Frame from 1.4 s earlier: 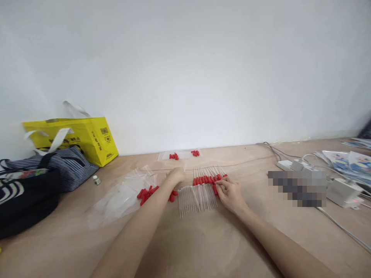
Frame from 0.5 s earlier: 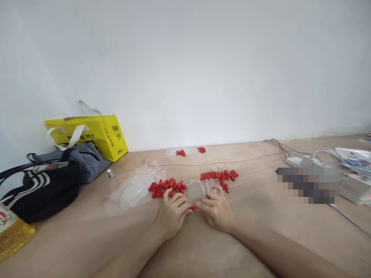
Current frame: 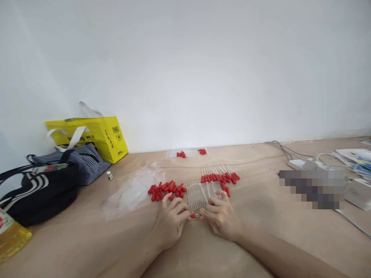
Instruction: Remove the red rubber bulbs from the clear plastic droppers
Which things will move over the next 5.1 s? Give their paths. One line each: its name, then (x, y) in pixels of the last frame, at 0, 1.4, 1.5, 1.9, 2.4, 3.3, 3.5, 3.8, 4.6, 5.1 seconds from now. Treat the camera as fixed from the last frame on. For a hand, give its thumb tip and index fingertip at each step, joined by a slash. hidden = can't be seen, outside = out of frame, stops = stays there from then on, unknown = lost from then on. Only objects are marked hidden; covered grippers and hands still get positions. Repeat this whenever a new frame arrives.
red rubber bulb: (192, 216) hidden hidden (147, 198) stops
clear dropper tube: (199, 215) (208, 192) (208, 192) hidden hidden hidden hidden hidden hidden hidden
red rubber bulb: hidden hidden hidden hidden hidden (186, 175) (186, 202) (191, 209) (192, 215) (163, 188)
clear dropper tube: hidden hidden hidden hidden hidden (194, 170) (197, 199) (197, 207) (199, 214) (221, 190)
left hand: (186, 213)/(188, 219) (147, 189)/(146, 192) (147, 189)/(146, 192) (141, 190)/(141, 193) (176, 183)/(175, 187) (188, 176)/(188, 179) (186, 202)/(186, 204) (191, 210)/(192, 208) (185, 213)/(190, 217) (170, 193)/(175, 187)
right hand: (206, 212)/(204, 215) (213, 194)/(208, 193) (213, 194)/(208, 192) (228, 186)/(221, 183) (225, 186)/(220, 187) (220, 189)/(215, 182) (206, 204)/(201, 193) (201, 209)/(195, 208) (208, 213)/(203, 216) (226, 188)/(217, 184)

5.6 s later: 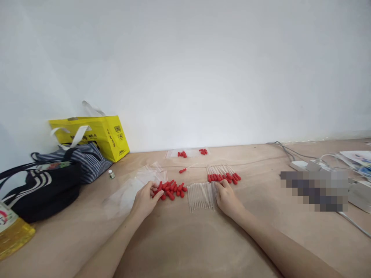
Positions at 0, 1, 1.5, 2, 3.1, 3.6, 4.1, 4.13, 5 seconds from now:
red rubber bulb: (183, 171) (184, 158) (193, 214) (194, 215) (164, 201) (168, 205) hidden hidden hidden
clear dropper tube: (192, 168) (191, 157) (201, 208) (200, 212) (209, 191) (204, 193) hidden hidden hidden
left hand: (162, 191)/(158, 190) (182, 164)/(182, 163) (189, 211)/(190, 212) (190, 212)/(192, 215) (169, 201)/(170, 200) (172, 208)/(168, 205) (169, 202)/(169, 202) (169, 201)/(169, 201) (204, 186)/(207, 194)
right hand: (222, 192)/(215, 192) (223, 186)/(218, 187) (206, 207)/(201, 203) (206, 210)/(201, 213) (214, 191)/(204, 186) (210, 195)/(203, 193) (219, 179)/(221, 181) (220, 178)/(222, 181) (206, 200)/(206, 200)

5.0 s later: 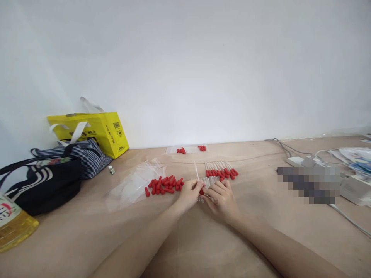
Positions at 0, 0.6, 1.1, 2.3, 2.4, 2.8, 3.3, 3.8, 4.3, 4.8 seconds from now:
red rubber bulb: (201, 191) (193, 201) (191, 205) (185, 197) (185, 197) hidden hidden hidden hidden hidden
clear dropper tube: (197, 173) (199, 201) (198, 204) (200, 188) (200, 188) hidden hidden hidden hidden hidden
red rubber bulb: hidden hidden hidden hidden hidden hidden (228, 173) (200, 181) (184, 194) (193, 203)
clear dropper tube: hidden hidden hidden hidden hidden hidden hidden (197, 170) (198, 190) (199, 202)
left hand: (202, 180)/(205, 188) (195, 202)/(195, 201) (188, 202)/(186, 206) (184, 207)/(188, 203) (184, 205)/(187, 204) (178, 198)/(182, 198) (178, 198)/(181, 196) (201, 182)/(205, 186) (186, 195)/(187, 195) (191, 201)/(193, 203)
right hand: (204, 194)/(204, 194) (204, 200)/(198, 198) (207, 202)/(206, 204) (204, 190)/(200, 194) (203, 191)/(199, 194) (214, 177)/(211, 179) (228, 170)/(228, 173) (202, 185)/(200, 186) (210, 193)/(206, 186) (208, 201)/(202, 202)

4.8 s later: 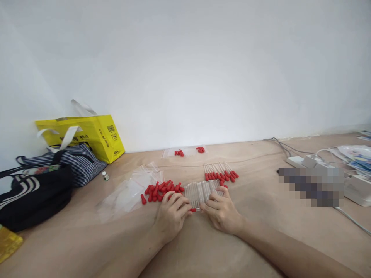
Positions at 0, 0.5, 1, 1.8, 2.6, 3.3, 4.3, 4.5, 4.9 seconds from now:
red rubber bulb: (192, 210) (183, 206) (177, 185) (170, 194) hidden hidden hidden hidden hidden
clear dropper tube: (199, 208) (213, 199) (219, 187) (214, 189) hidden hidden hidden hidden hidden
red rubber bulb: hidden hidden hidden hidden (221, 175) (201, 194) (195, 213) (192, 213) (156, 189)
clear dropper tube: hidden hidden hidden hidden hidden (197, 176) (201, 212) (200, 211) (219, 178)
left hand: (191, 208)/(192, 210) (182, 206)/(185, 208) (177, 188)/(180, 186) (174, 194)/(172, 195) (159, 205)/(160, 203) (202, 188)/(206, 193) (192, 213)/(193, 216) (186, 210)/(189, 215) (160, 195)/(164, 190)
right hand: (208, 208)/(202, 209) (219, 199)/(214, 201) (223, 184)/(219, 184) (218, 190)/(215, 188) (219, 173)/(221, 178) (204, 198)/(204, 201) (208, 211)/(204, 214) (211, 208)/(207, 211) (226, 185)/(219, 183)

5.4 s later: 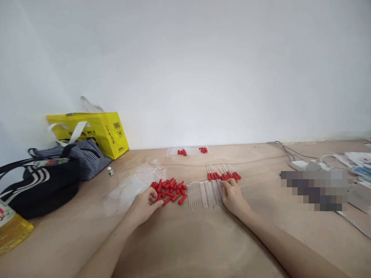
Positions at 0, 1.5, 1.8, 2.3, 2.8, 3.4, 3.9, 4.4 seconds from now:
red rubber bulb: hidden (226, 180) (204, 196) (194, 206) (196, 212) (183, 203) (149, 185) (152, 187)
clear dropper tube: hidden hidden (200, 176) (200, 205) (202, 211) (210, 200) (209, 191) (204, 192)
left hand: (163, 201)/(155, 200) (195, 199)/(197, 203) (207, 188)/(208, 197) (195, 209)/(195, 207) (192, 210)/(193, 214) (183, 204)/(187, 206) (152, 187)/(150, 185) (154, 185)/(150, 182)
right hand: (225, 188)/(218, 185) (227, 178)/(227, 185) (207, 199)/(207, 204) (205, 206)/(200, 205) (210, 210)/(206, 213) (217, 202)/(211, 203) (210, 187)/(206, 187) (207, 193)/(204, 192)

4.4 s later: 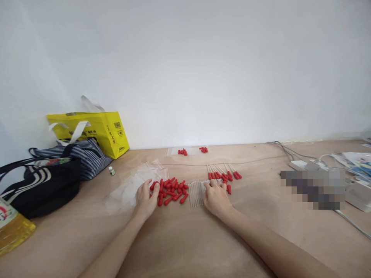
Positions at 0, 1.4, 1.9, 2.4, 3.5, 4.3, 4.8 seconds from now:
red rubber bulb: hidden (235, 177) (222, 189) (197, 205) (161, 182) (153, 193) hidden
clear dropper tube: hidden (229, 168) (233, 176) (208, 203) (220, 187) (211, 189) hidden
left hand: (156, 184)/(151, 181) (165, 185)/(164, 181) (191, 202)/(193, 194) (198, 206)/(196, 208) (161, 185)/(164, 178) (152, 189)/(149, 192) (148, 189)/(146, 192)
right hand: (208, 192)/(205, 191) (234, 175)/(234, 177) (224, 183)/(225, 185) (213, 201)/(214, 202) (222, 189)/(214, 181) (216, 191)/(210, 191) (230, 173)/(228, 172)

